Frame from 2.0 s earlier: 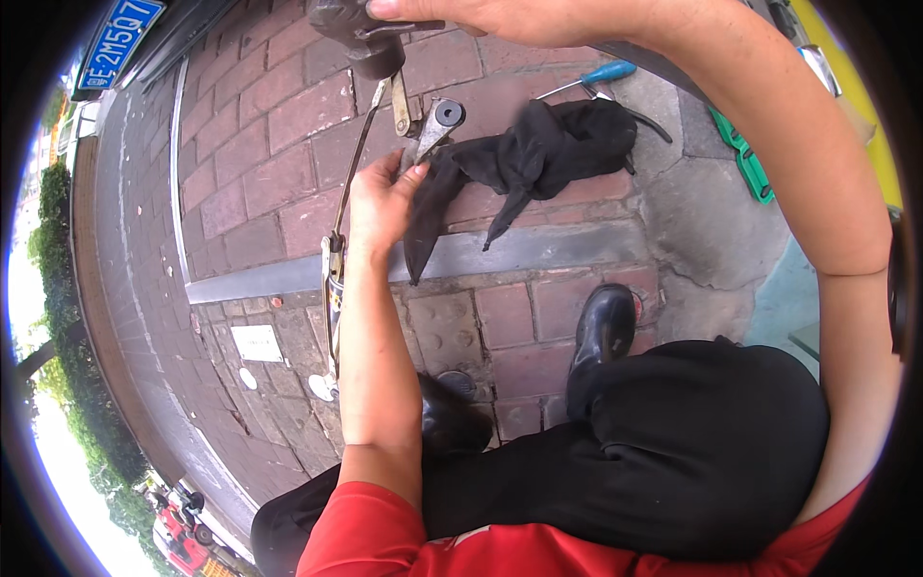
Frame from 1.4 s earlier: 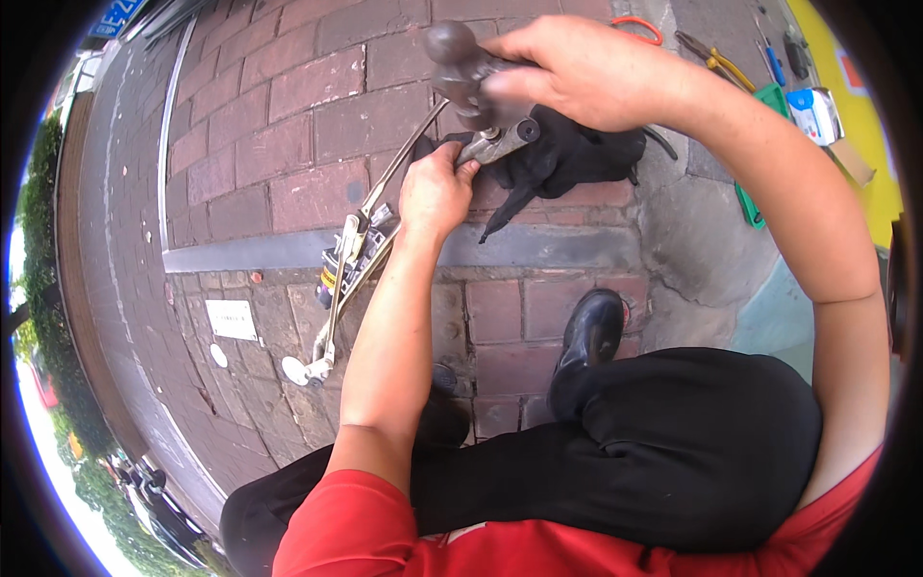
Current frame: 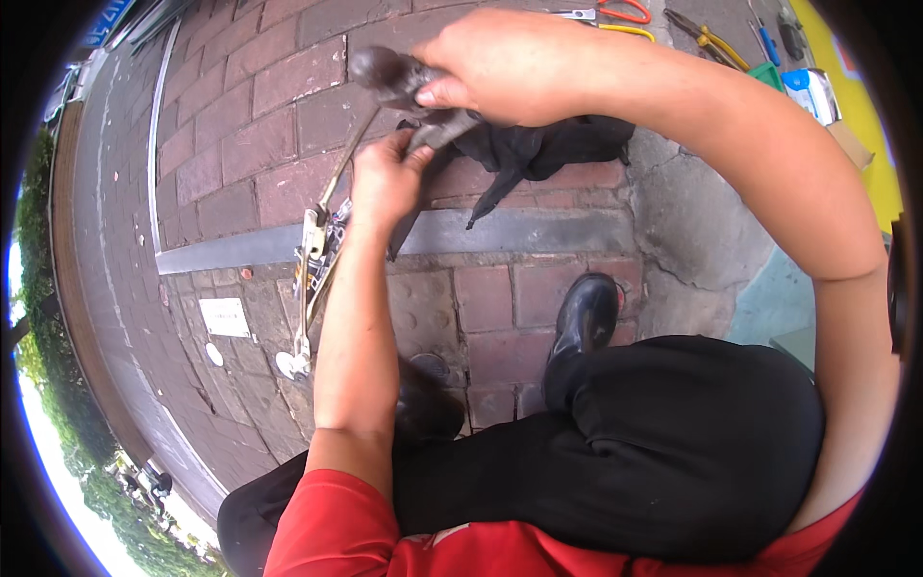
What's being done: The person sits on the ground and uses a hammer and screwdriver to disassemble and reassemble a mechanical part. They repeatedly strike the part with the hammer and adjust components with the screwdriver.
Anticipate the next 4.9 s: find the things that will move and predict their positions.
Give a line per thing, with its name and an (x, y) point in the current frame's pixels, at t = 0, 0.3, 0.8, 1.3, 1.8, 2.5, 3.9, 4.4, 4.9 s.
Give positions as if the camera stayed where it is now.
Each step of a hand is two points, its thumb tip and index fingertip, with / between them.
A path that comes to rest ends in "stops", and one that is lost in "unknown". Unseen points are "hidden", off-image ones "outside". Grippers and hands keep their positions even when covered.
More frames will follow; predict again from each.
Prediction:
ball-peen hammer: (401, 78) (327, 36) (434, 92) (425, 93) outside (360, 78) outside outside outside
metal wiper linkage with motor: (329, 219) (333, 219) (343, 228) (349, 228) (295, 202) (321, 221) (292, 207) (351, 123) (342, 115)
left hand: (431, 151)/(419, 136) (431, 148)/(422, 135) (443, 163)/(431, 145) (451, 173)/(439, 157) (377, 140)/(364, 129) (414, 150)/(402, 134) (378, 136)/(369, 132) (382, 124)/(368, 115) (365, 123)/(316, 73)
right hand: (414, 79)/(444, 75) (416, 73)/(426, 48) (455, 98)/(458, 80) (453, 100)/(454, 80) outside (382, 95)/(406, 76) (427, 3)/(435, 11) outside outside

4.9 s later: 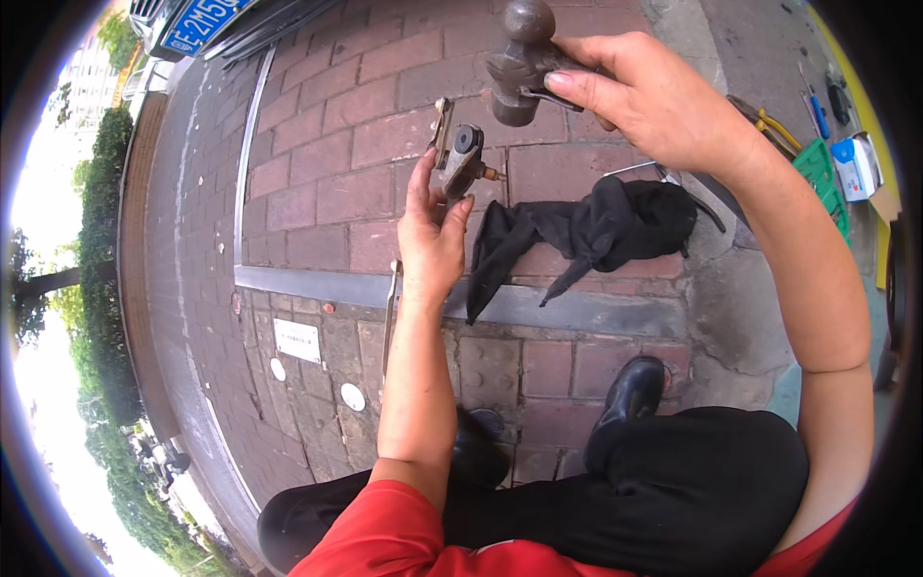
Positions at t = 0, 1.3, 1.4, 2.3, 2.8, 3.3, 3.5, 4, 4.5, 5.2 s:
ball-peen hammer: (534, 66) (460, 175) (460, 185) (502, 130) (660, 247) (651, 281) stops
metal wiper linkage with motor: (444, 195) (462, 282) (464, 284) (439, 280) (431, 192) (473, 248) (454, 264) (483, 266) (497, 295) (520, 273)
left hand: (463, 205)/(424, 153) (545, 220)/(534, 194) (547, 221)/(536, 197) (521, 211)/(507, 191) (464, 200)/(457, 190) (489, 241)/(509, 212) (422, 205)/(461, 185) (470, 186)/(471, 124) (426, 173)/(452, 105) (528, 158)/(499, 110)
right hand: (553, 82)/(560, 79) (539, 114)/(520, 96) (541, 123)/(518, 102) (575, 109)/(559, 83) (658, 260)/(639, 225) (504, 45)/(487, 65) (448, 117)/(462, 143) (509, 27)/(484, 42) (468, 26)/(463, 63) (542, 20)/(514, 51)

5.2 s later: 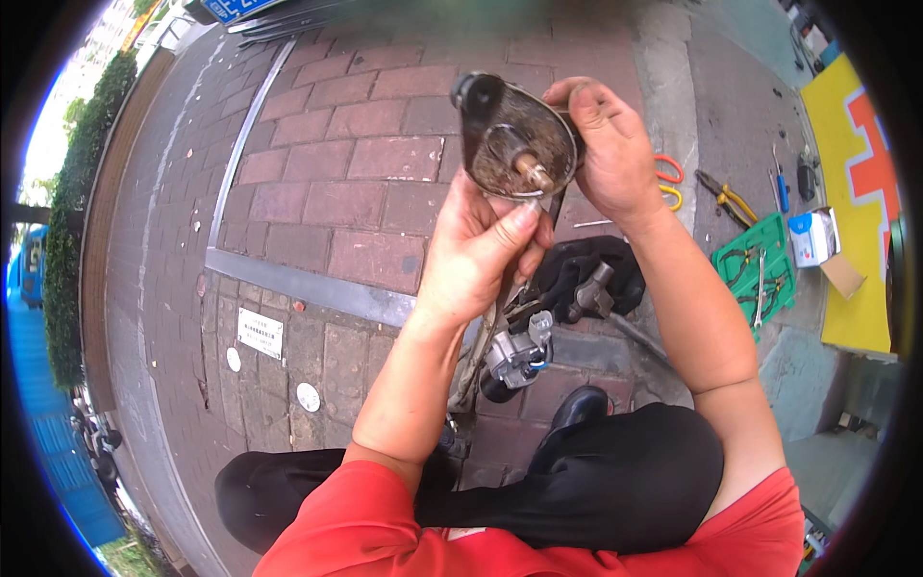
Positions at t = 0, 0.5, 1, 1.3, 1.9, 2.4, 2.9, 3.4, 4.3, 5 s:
ball-peen hammer: (606, 306) (606, 306) (606, 306) (606, 306) (606, 306) (606, 306) (606, 306) (606, 306) (608, 302) (775, 150)
metal wiper linkage with motor: (511, 288) (512, 287) (520, 289) (529, 291) (536, 289) (519, 220) (512, 220) (512, 225) (508, 220) (522, 245)
left hand: (537, 203)/(519, 162) (544, 206)/(516, 143) (551, 201)/(531, 157) (566, 216)/(522, 140) (569, 218)/(525, 140) (547, 203)/(504, 136) (534, 194)/(484, 128) (536, 196)/(497, 136) (555, 203)/(526, 151) (589, 216)/(583, 192)
right hand: (567, 100)/(537, 117) (575, 97)/(542, 109) (564, 110)/(534, 115) (582, 75)/(561, 76) (566, 76)/(552, 72) (604, 104)/(595, 102) (563, 165)/(560, 158) (567, 161)/(562, 160) (609, 337)/(626, 293) (754, 190)/(765, 140)

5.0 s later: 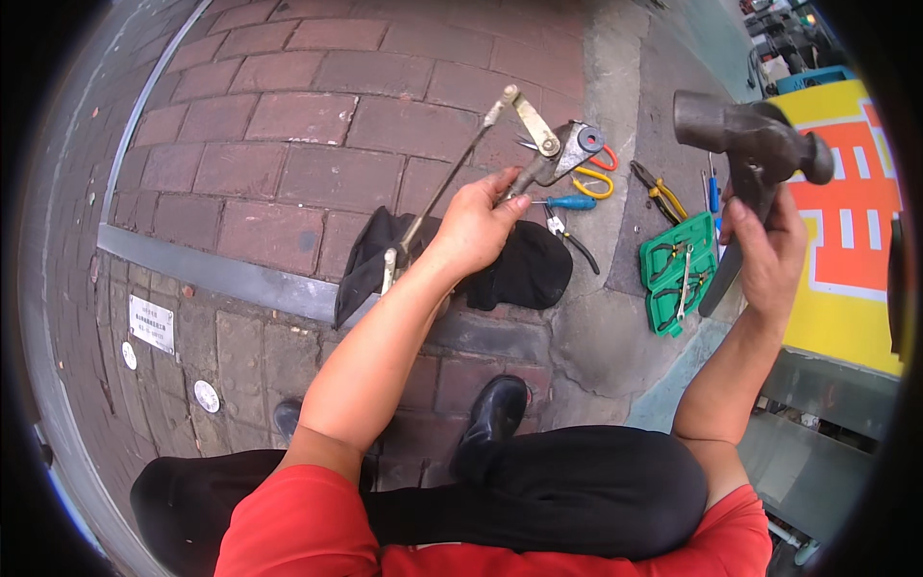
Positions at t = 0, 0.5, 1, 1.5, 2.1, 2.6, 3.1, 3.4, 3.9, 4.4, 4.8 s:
ball-peen hammer: (750, 166) (615, 162) (593, 161) (580, 272) (536, 314) stops
metal wiper linkage with motor: (440, 224) (412, 233) (406, 232) (418, 221) (467, 290) (470, 299) (462, 288) (462, 289) (461, 288) (462, 282) (479, 277)
left hand: (521, 198)/(515, 170) (495, 188)/(486, 157) (489, 188)/(479, 155) (452, 180)/(448, 169) (490, 231)/(494, 191) (506, 243)/(505, 180) (502, 236)/(503, 177) (502, 233)/(498, 159) (507, 231)/(482, 140) (507, 225)/(481, 135) (530, 246)/(513, 156)
right hand: (722, 199)/(738, 153) (635, 188)/(621, 109) (611, 185)/(593, 107) (572, 282)/(553, 248) (563, 116)/(528, 112) (572, 120)/(543, 122) (546, 128)/(515, 132) (551, 117)/(520, 121) (549, 115)/(523, 115) (554, 113)/(527, 114) (536, 145)/(513, 143)

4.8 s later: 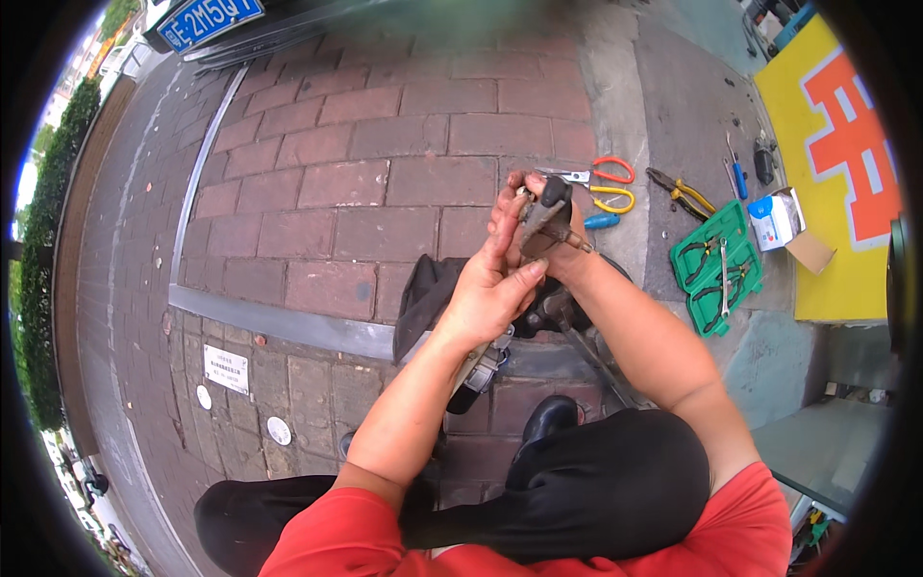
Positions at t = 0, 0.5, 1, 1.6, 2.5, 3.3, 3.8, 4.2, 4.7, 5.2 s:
metal wiper linkage with motor: (502, 303) (511, 284) (499, 274) (496, 283) (503, 270) (507, 269) (493, 300) (497, 298) (489, 303) (470, 300)
left hand: (540, 269)/(511, 192) (548, 268)/(525, 195) (530, 249)/(501, 195) (568, 256)/(546, 240) (553, 254)/(530, 237) (552, 252)/(528, 238) (525, 243)/(503, 233) (524, 243)/(501, 231) (513, 242)/(494, 229) (486, 233)/(478, 220)
right hand: (535, 178)/(516, 181) (531, 177)/(508, 179) (606, 201)/(603, 190) (587, 260)/(567, 228) (570, 242)/(572, 198) (581, 215)/(576, 180) (631, 210)/(554, 201) (610, 222)/(542, 203) (496, 305)/(534, 219) (588, 196)/(514, 189)

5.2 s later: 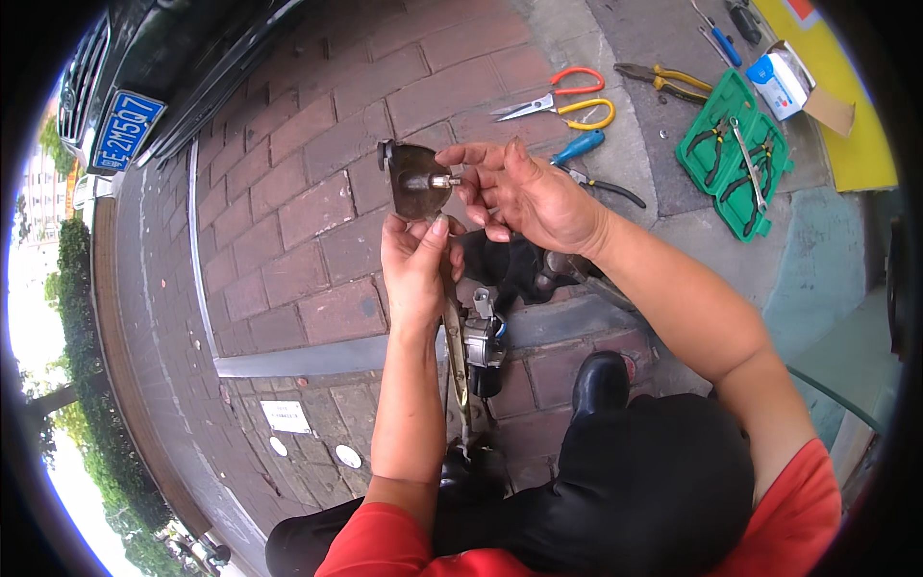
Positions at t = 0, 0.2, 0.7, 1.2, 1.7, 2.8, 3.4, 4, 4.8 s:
metal wiper linkage with motor: (450, 296) (446, 308) (447, 310) (447, 302) (459, 307) (451, 303) (450, 303) (458, 303) (512, 297)
left hand: (440, 219)/(430, 206) (426, 233)/(431, 218) (427, 243)/(444, 227) (436, 233)/(429, 218) (438, 230)/(432, 223) (431, 227)/(419, 229) (429, 226)/(422, 223) (454, 227)/(405, 186) (546, 237)/(561, 248)
right hand: (519, 137)/(441, 162) (509, 143)/(417, 183) (512, 147)/(413, 188) (514, 173)/(435, 189) (444, 240)/(444, 193) (666, 106)/(662, 93) (676, 103)/(676, 93) (678, 110)/(675, 97) (604, 290)/(616, 276)

